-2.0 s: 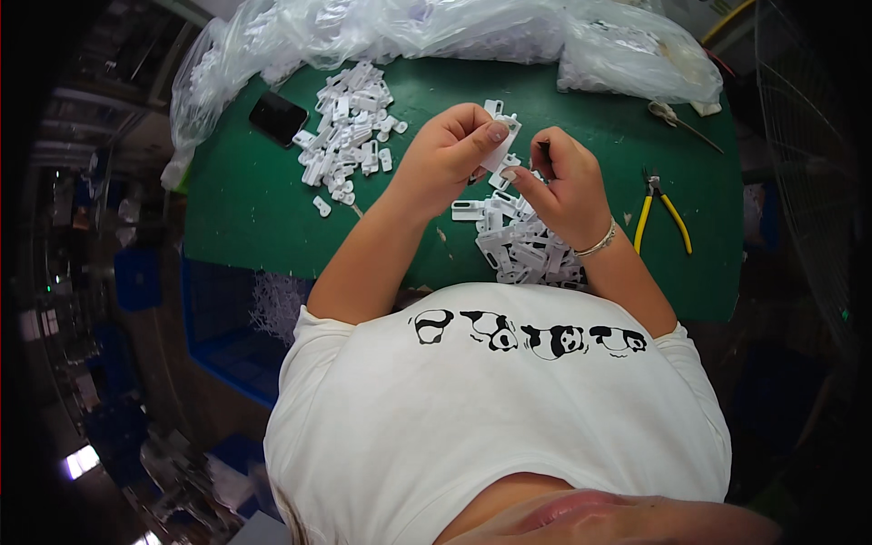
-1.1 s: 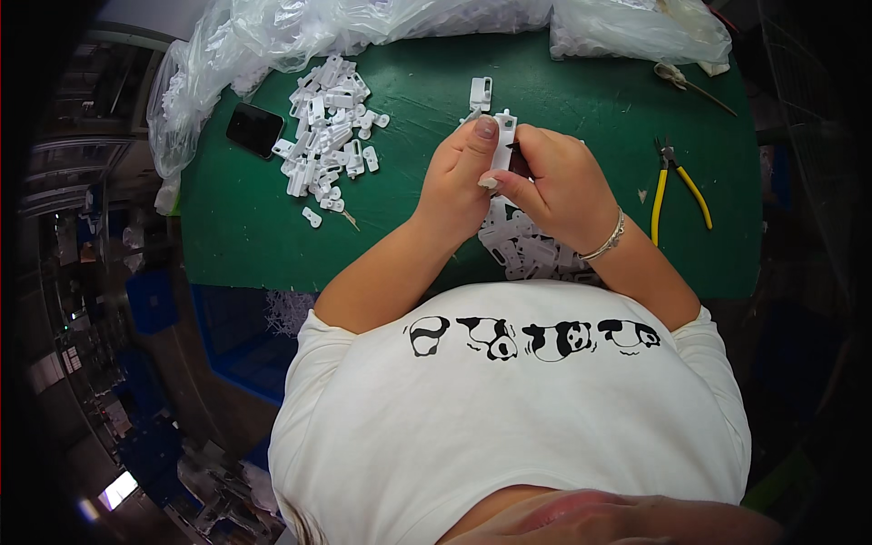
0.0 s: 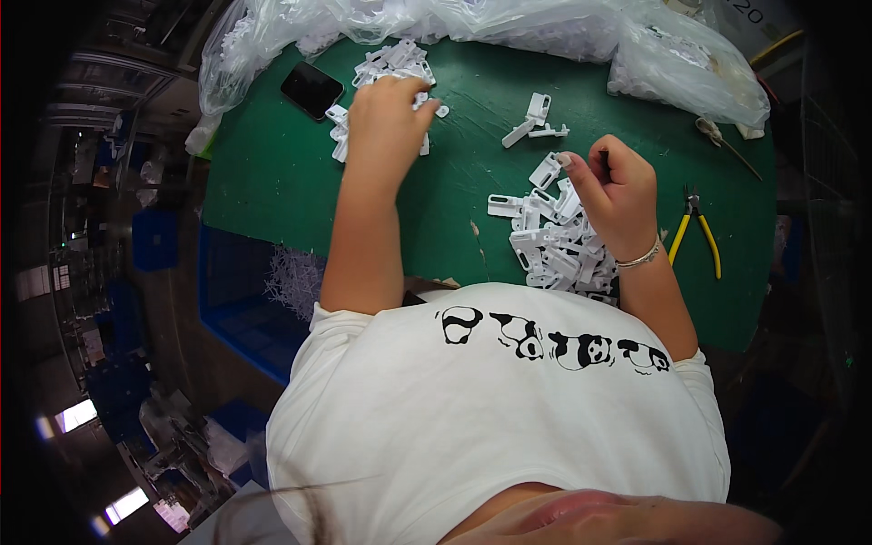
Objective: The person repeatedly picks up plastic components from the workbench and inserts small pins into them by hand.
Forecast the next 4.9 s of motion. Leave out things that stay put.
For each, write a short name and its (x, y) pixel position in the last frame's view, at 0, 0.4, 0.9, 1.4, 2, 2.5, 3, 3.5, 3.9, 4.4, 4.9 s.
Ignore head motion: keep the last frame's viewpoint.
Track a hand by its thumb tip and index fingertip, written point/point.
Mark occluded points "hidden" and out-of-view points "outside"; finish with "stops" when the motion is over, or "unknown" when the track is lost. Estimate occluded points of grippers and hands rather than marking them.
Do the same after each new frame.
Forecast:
small dark blade tool: (604, 163) (600, 163) (607, 157) (586, 158) (572, 164) (576, 175) (610, 176) (607, 173) (607, 164) (600, 160) (584, 169)
white slotted plastic housing: hidden (388, 99) (533, 119) (556, 139) (556, 147) (553, 135) hidden hidden hidden hidden hidden
white slotted plastic housing: hidden hidden hidden hidden hidden hidden hidden (378, 88) (487, 88) (547, 128) (557, 154)
left hand: (432, 102)/(422, 88) (390, 103)/(382, 92) (506, 113)/(524, 96) (537, 138)/(546, 133) (539, 149)/(539, 147) (535, 141)/(536, 137) (488, 123)/(486, 106) (386, 106)/(375, 99) (464, 94)/(474, 83) (540, 133)/(538, 98) (541, 148)/(551, 118)
right hand: (560, 160)/(597, 172) (557, 161)/(593, 173) (557, 165)/(597, 170) (554, 169)/(576, 157) (545, 177)/(570, 169) (550, 182)/(570, 183) (571, 175)/(597, 179) (564, 171)/(595, 178) (566, 165)/(597, 175) (557, 172)/(590, 174) (541, 193)/(575, 179)

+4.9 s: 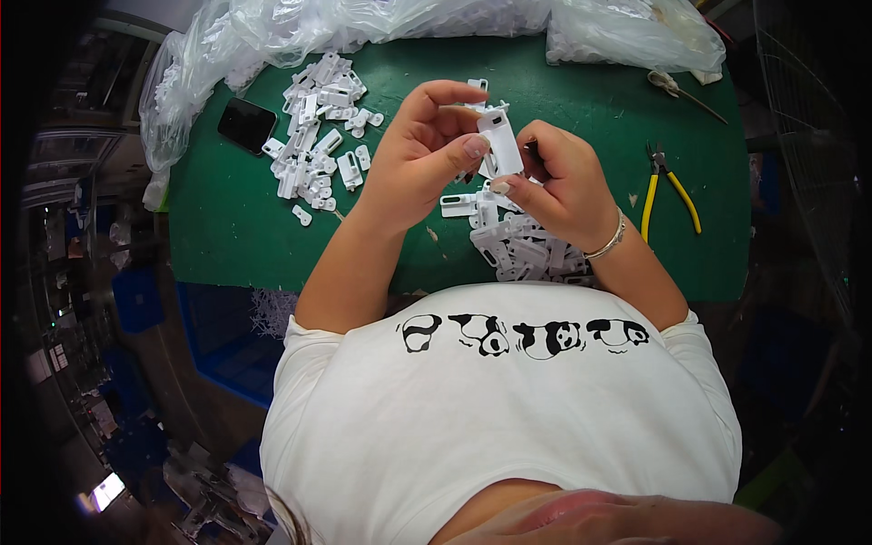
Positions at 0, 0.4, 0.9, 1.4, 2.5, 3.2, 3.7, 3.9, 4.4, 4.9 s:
small dark blade tool: (533, 153) (527, 155) (524, 157) (533, 171) (563, 151) (543, 133) (534, 144) (526, 164) (581, 150) (577, 148)
white slotted plastic housing: (500, 143) (502, 151) (500, 148) (491, 127) hidden hidden hidden hidden hidden hidden
white slotted plastic housing: hidden hidden hidden hidden (370, 101) (502, 114) (512, 131) (514, 132) (521, 133) (491, 136)
left hand: (480, 142)/(487, 106) (477, 149)/(489, 111) (477, 147)/(489, 109) (481, 134)/(484, 101) (359, 110)/(370, 86) (481, 122)/(494, 114) (481, 135)/(500, 132) (480, 137)/(496, 136) (506, 146)/(505, 139) (334, 84)/(328, 69)
right hand: (491, 188)/(526, 165) (489, 198)/(517, 166) (486, 192)/(525, 177) (497, 184)/(530, 179) (511, 159)/(551, 160) (505, 155)/(529, 136) (496, 174)/(519, 148) (491, 184)/(518, 164) (515, 170)/(565, 161) (515, 158)/(560, 155)

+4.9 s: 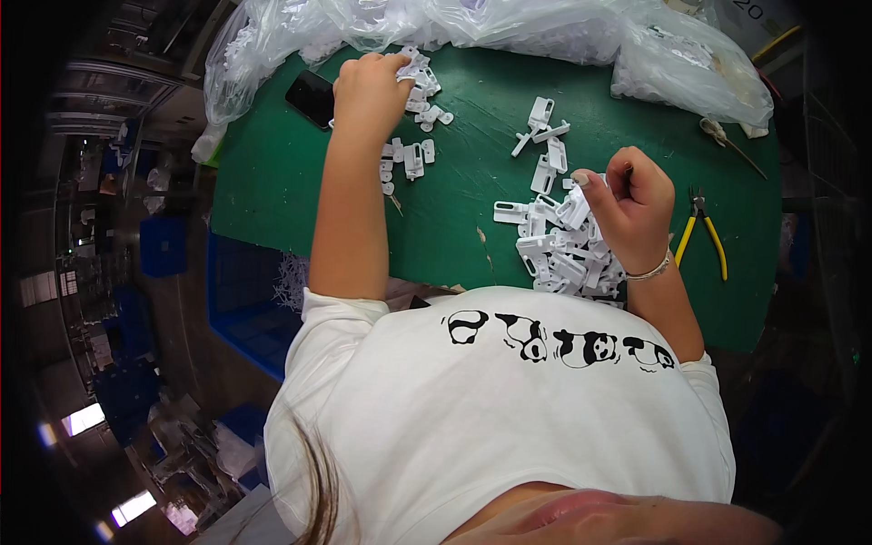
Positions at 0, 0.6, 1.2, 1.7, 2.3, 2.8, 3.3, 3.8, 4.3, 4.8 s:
small dark blade tool: (628, 177) (619, 174) (597, 172) (581, 180) (577, 189) (593, 213) (606, 197) (607, 192) (617, 177) (612, 166)
white slotted plastic housing: (410, 69) (504, 111) (559, 159) (560, 168) (560, 167) (564, 143) (537, 113) stops
small white plastic latch: hidden hidden hidden hidden hidden hidden (423, 98) (433, 93) (570, 124) (574, 129)
left hand: (411, 77)/(408, 61) (478, 104)/(486, 85) (555, 152)/(553, 128) (554, 167)/(553, 142) (555, 165)/(553, 142) (564, 148)/(563, 130) (432, 102)/(430, 88) (428, 102)/(425, 95) (531, 106)/(561, 94) (554, 139)/(563, 119)
right hand: (572, 176)/(612, 181) (566, 178)/(610, 179) (553, 198)/(585, 174) (545, 204)/(566, 184) (543, 206)/(575, 194) (552, 213)/(584, 210) (563, 188)/(596, 195) (566, 184)/(596, 194) (576, 171)/(605, 182) (576, 175)/(597, 173)

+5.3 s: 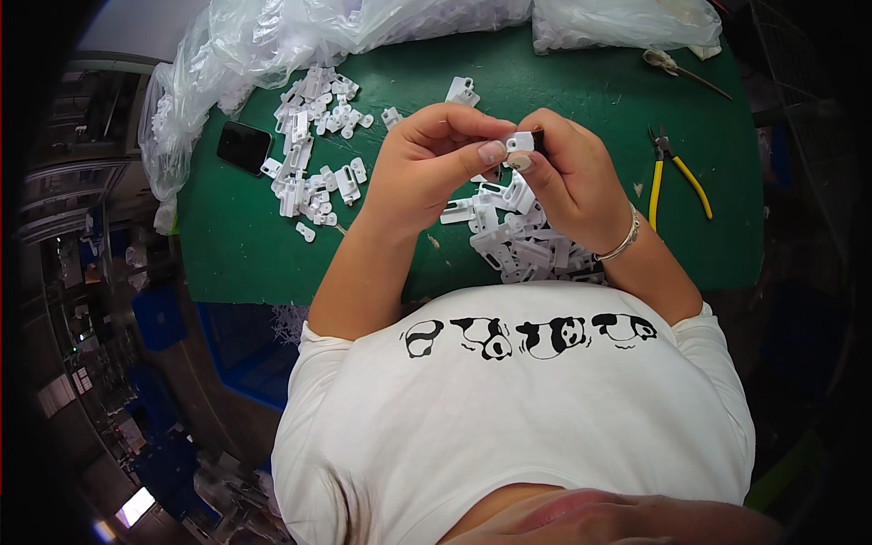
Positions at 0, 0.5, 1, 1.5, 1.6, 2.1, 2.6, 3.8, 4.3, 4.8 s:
small dark blade tool: (538, 142) (528, 152) (566, 146) (572, 122) (568, 123) (561, 128) (560, 128) hidden (614, 144) (576, 143)
small white plastic latch: (518, 143) (514, 149) (508, 129) (540, 158) (540, 158) hidden hidden hidden hidden hidden
white slotted plastic housing: (392, 119) (392, 119) (392, 119) (392, 119) (392, 119) (403, 124) (413, 130) (511, 184) (474, 186) (474, 186)
left hand: (488, 148)/(498, 128) (491, 153)/(500, 132) (492, 134)/(498, 119) (373, 117)/(366, 98) (373, 122)/(366, 99) (404, 128)/(393, 114) (403, 136)/(405, 107) (479, 199)/(512, 196) (352, 127)/(348, 110) (349, 111)/(347, 104)
right hand: (508, 158)/(524, 152) (507, 168)/(527, 170) (530, 159)/(541, 164) (544, 124)/(552, 140) (539, 126)/(548, 142) (532, 131)/(546, 148) (532, 130)/(544, 150) (568, 138)/(567, 148) (585, 143)/(580, 149) (576, 136)/(572, 146)

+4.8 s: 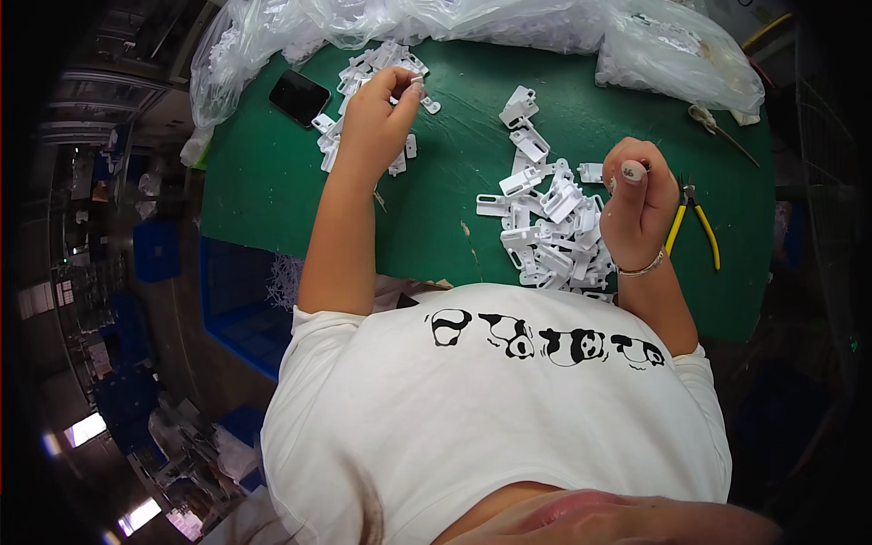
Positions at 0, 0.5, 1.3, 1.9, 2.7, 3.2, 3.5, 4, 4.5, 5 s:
small dark blade tool: (620, 166) (590, 159) (565, 172) (574, 177) (567, 175) (558, 190) (581, 186) (577, 179) (579, 159) (566, 172)
small white plastic latch: (416, 82) (552, 143) (550, 171) (538, 161) (549, 176) (543, 159) (559, 177) hidden hidden hidden
small white plastic latch: hidden (433, 103) (433, 103) (433, 103) (433, 103) (433, 103) (433, 103) (430, 101) (535, 142) (548, 171)
left hand: (418, 89)/(417, 83) (534, 129)/(534, 127) (539, 164)/(532, 156) (516, 150)/(515, 145) (535, 171)/(532, 160) (534, 159)/(530, 150) (539, 175)/(554, 164) (439, 109)/(416, 95) (527, 143)/(534, 136) (532, 163)/(543, 158)
right hand: (622, 159)/(615, 168) (552, 169)/(579, 164) (544, 184)/(571, 186) (543, 189)/(568, 186) (542, 190)/(571, 186) (536, 200)/(565, 202) (548, 198)/(571, 192) (548, 186)/(570, 189) (549, 172)/(577, 173) (539, 186)/(568, 178)

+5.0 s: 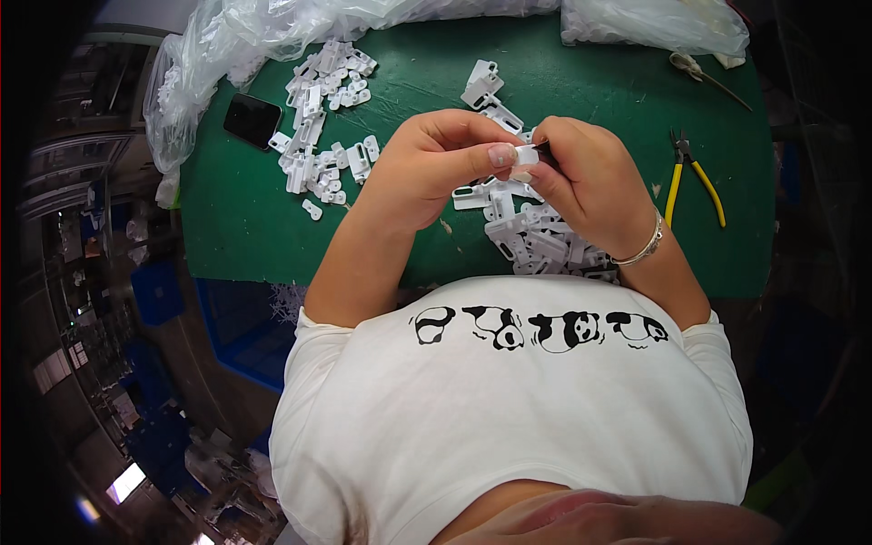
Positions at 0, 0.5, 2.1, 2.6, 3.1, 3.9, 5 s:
small dark blade tool: (544, 151) (537, 165) (561, 160) (561, 154) (550, 140) (541, 155) (539, 159)
small white plastic latch: hidden hidden (361, 93) (389, 60) (487, 139) (524, 157) (524, 157)
left hand: (502, 149)/(514, 141) (500, 156)/(509, 150) (357, 100)/(349, 89) (386, 70)/(395, 53) (482, 149)/(500, 126) (503, 160)/(506, 143) (504, 156)/(505, 145)
right hand: (515, 173)/(548, 157) (512, 184)/(549, 180) (524, 176)/(551, 171) (528, 170)/(554, 168) (518, 167)/(551, 159) (518, 173)/(546, 168) (516, 179)/(552, 174)

